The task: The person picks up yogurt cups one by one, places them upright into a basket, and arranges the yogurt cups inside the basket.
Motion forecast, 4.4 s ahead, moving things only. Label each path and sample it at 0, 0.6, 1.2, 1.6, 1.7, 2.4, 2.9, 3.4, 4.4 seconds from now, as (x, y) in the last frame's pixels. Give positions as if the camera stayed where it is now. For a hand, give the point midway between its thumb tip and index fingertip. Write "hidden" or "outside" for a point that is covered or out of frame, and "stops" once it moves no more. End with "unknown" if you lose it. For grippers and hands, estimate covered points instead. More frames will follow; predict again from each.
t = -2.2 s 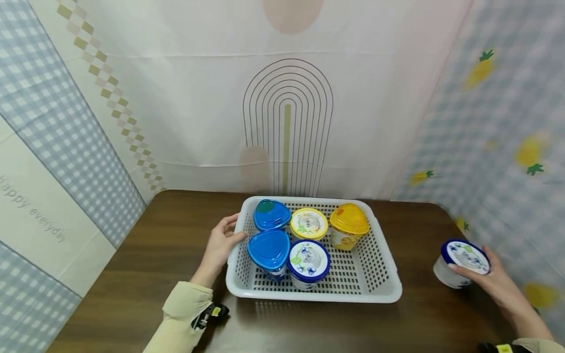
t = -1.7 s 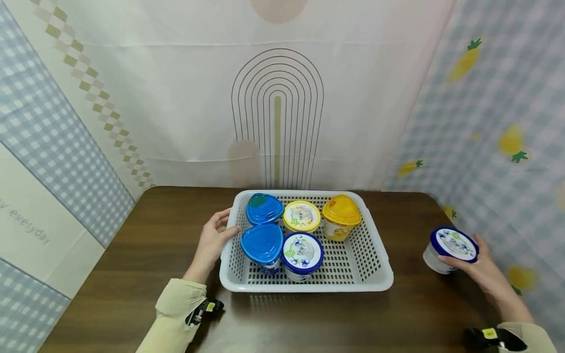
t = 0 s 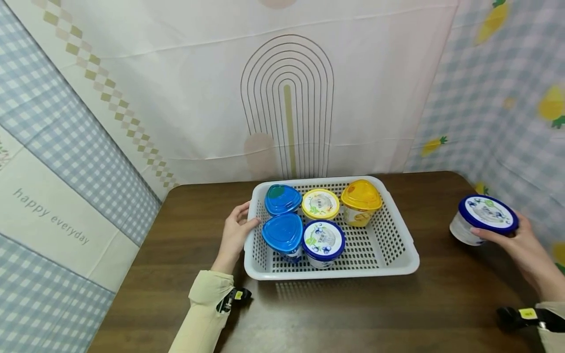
yogurt cup with round blue-rimmed white lid: (483, 219) (471, 203) (440, 190) (418, 194) (413, 196) (391, 208) (379, 218) (373, 225) (366, 230)
right hand: (486, 215) (483, 203) (451, 191) (429, 193) (424, 194) (400, 205) (387, 215) (381, 222) (373, 227)

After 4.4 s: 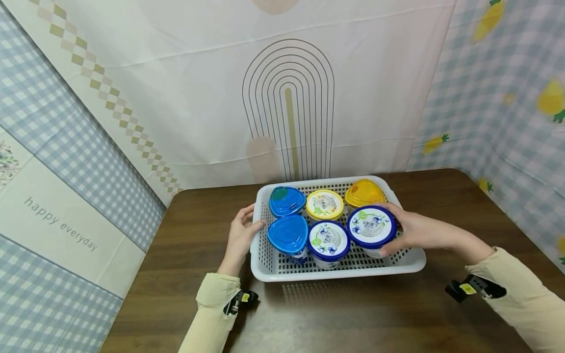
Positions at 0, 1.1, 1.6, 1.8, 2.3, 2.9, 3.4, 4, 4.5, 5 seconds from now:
yogurt cup with blue triangular lid: (290, 236) (290, 236) (290, 236) (290, 236) (290, 236) (290, 236) (290, 236) (290, 236) (290, 236) (293, 251)
right hand: (378, 226) (380, 225) (378, 228) (378, 228) (378, 229) (377, 231) (379, 233) (381, 239) (323, 237) (290, 254)

